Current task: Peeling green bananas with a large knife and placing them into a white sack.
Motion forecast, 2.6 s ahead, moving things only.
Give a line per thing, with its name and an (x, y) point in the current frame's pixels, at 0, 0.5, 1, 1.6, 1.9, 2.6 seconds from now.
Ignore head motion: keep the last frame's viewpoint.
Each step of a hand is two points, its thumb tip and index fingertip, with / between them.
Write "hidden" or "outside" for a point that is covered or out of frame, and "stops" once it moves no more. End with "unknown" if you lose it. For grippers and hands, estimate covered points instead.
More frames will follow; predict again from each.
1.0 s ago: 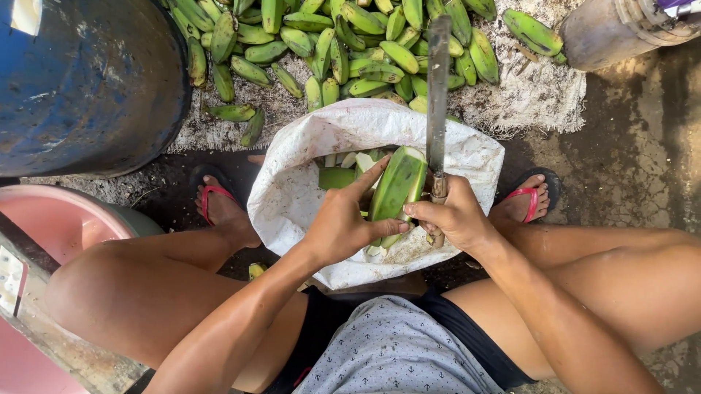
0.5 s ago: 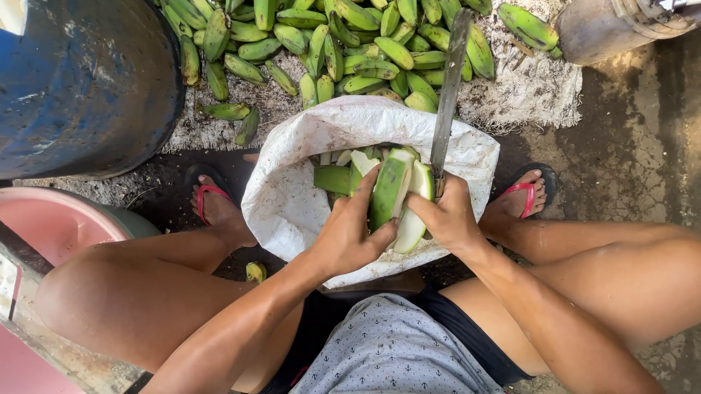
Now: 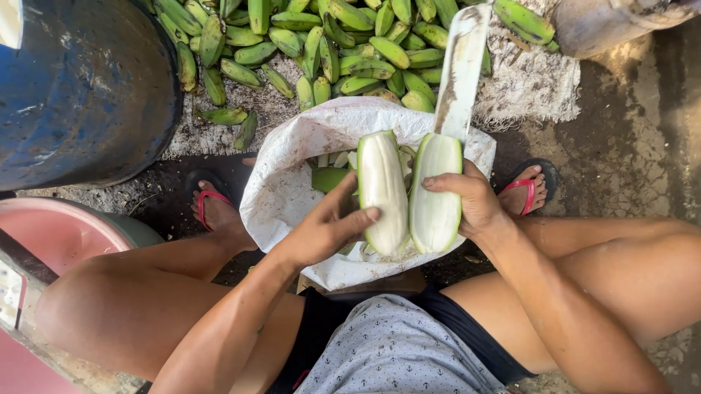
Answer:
large knife: (458, 98) (504, 92) (393, 131) (386, 149) (407, 118) (416, 143)
green banana: (382, 192) (314, 149) (364, 170) (367, 184) (384, 195) (384, 195)
left hand: (382, 211)/(385, 166) (326, 145)/(300, 138) (386, 181)/(346, 140) (384, 199)/(356, 148) (396, 223)/(379, 164) (414, 227)/(378, 170)
right hand: (414, 184)/(419, 162) (428, 180)/(431, 167) (384, 214)/(389, 201) (395, 219)/(398, 225) (399, 211)/(397, 197) (402, 198)/(403, 203)

